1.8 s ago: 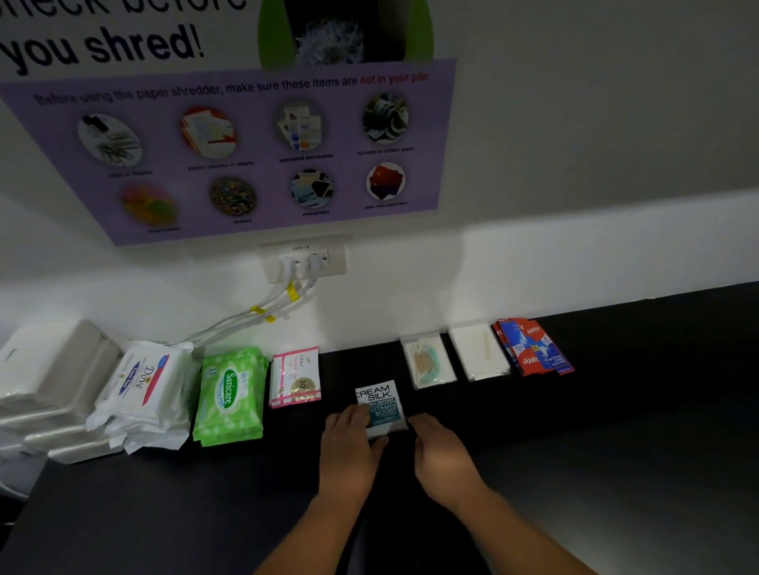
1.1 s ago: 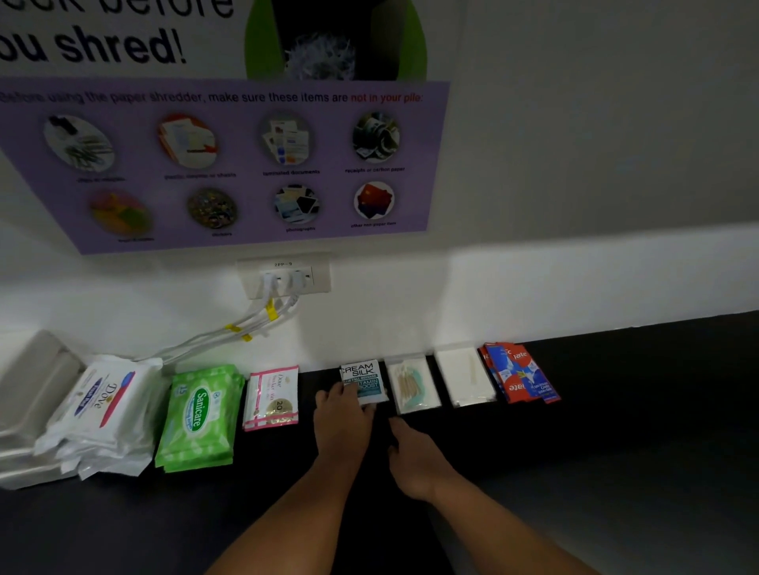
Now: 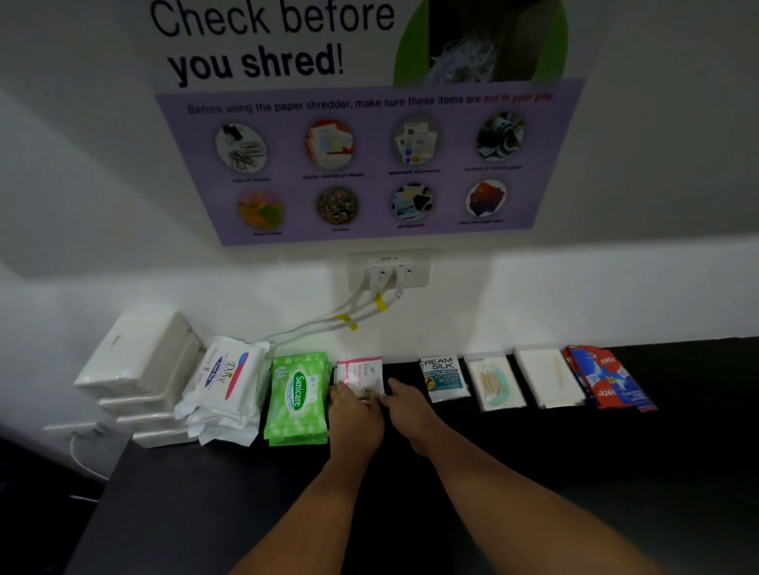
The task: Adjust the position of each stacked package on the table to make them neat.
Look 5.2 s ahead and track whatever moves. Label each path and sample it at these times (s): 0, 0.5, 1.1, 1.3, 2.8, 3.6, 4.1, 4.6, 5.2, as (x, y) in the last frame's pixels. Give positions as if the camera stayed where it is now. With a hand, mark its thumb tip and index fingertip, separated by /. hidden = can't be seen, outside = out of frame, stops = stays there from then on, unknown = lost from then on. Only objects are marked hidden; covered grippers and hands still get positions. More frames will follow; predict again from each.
pink sachet stack: (359, 381) (373, 401) (399, 463) (401, 462) (396, 380) stops
green Sanicare wipes stack: (298, 397) (298, 397) (298, 397) (298, 397) (298, 397) (298, 397) (299, 393) (303, 429) (329, 483)
left hand: (374, 399)/(348, 392) (371, 426)/(372, 419) (406, 523)/(384, 459) (406, 511)/(388, 449) (378, 417)/(372, 390) (286, 457)/(280, 439) (277, 420)/(278, 427) (279, 473)/(288, 473) (314, 513)/(315, 488)
right hand: (384, 403)/(375, 388) (393, 407)/(372, 411) (426, 489)/(416, 464) (425, 510)/(419, 466) (419, 401)/(415, 393) (390, 387)/(391, 376) (309, 416)/(308, 410) (325, 457)/(309, 444) (356, 518)/(349, 487)

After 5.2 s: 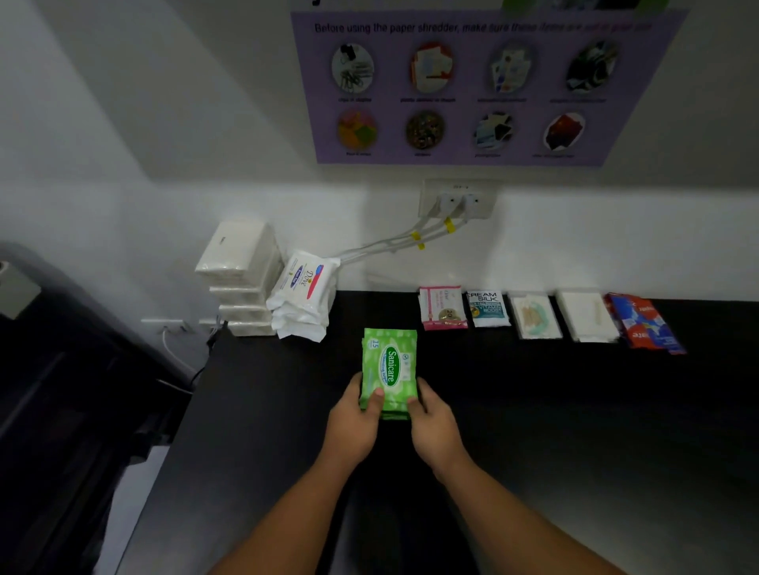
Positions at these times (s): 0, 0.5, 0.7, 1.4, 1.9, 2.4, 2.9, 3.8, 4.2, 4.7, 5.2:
green Sanicare wipes stack: (390, 371) (399, 335) (396, 314) (392, 303) stops
white Dove wipes stack: (304, 292) (304, 292) (304, 292) (304, 292) (304, 292) (304, 291) (311, 287) (298, 323) (305, 364) (311, 351) (329, 298)
left hand: (379, 390)/(379, 373) (385, 353)/(389, 343) (381, 329)/(387, 322) (384, 318)/(387, 314) (305, 341)/(308, 335) (294, 341)/(285, 322) (284, 335)/(285, 318) (261, 343)/(282, 333) (262, 367)/(280, 366) (301, 350)/(308, 337) (323, 295)/(329, 293)
right hand: (411, 399)/(405, 378) (416, 369)/(400, 347) (413, 341)/(398, 328) (403, 328)/(393, 315) (359, 324)/(360, 322) (306, 286)/(309, 306) (318, 292)/(316, 299) (309, 329)/(304, 326) (317, 370)/(318, 364) (316, 360)/(320, 339) (339, 300)/(336, 293)

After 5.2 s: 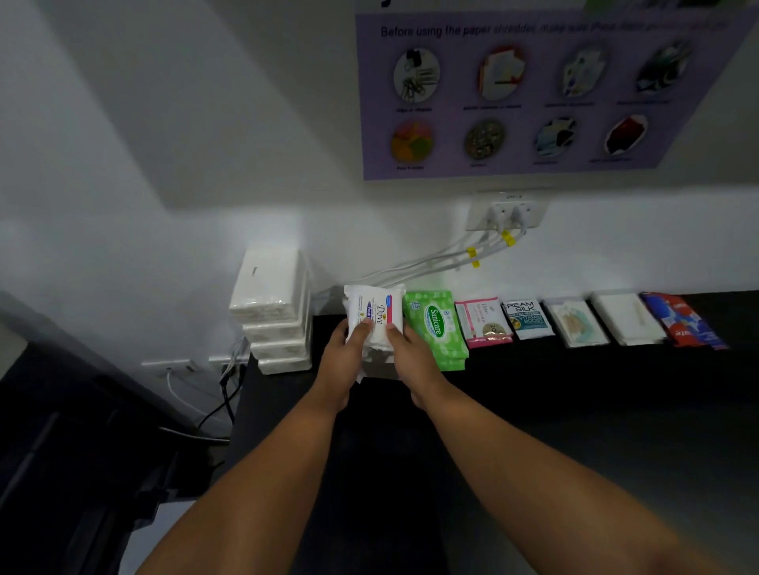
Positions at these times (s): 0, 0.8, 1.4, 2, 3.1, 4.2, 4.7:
white tissue pack stack: (273, 305) (273, 305) (273, 305) (268, 304) (287, 333) (290, 310) (290, 310)
left hand: (371, 323)/(373, 319) (367, 304)/(368, 306) (259, 341)/(264, 341) (235, 321)/(261, 317) (256, 337)/(294, 332) (298, 389)/(300, 396) (371, 350)/(368, 326)
right hand: (389, 326)/(381, 318) (382, 308)/(379, 307) (313, 329)/(314, 317) (290, 286)/(278, 301) (321, 323)/(291, 334) (360, 369)/(357, 373) (397, 330)/(383, 324)

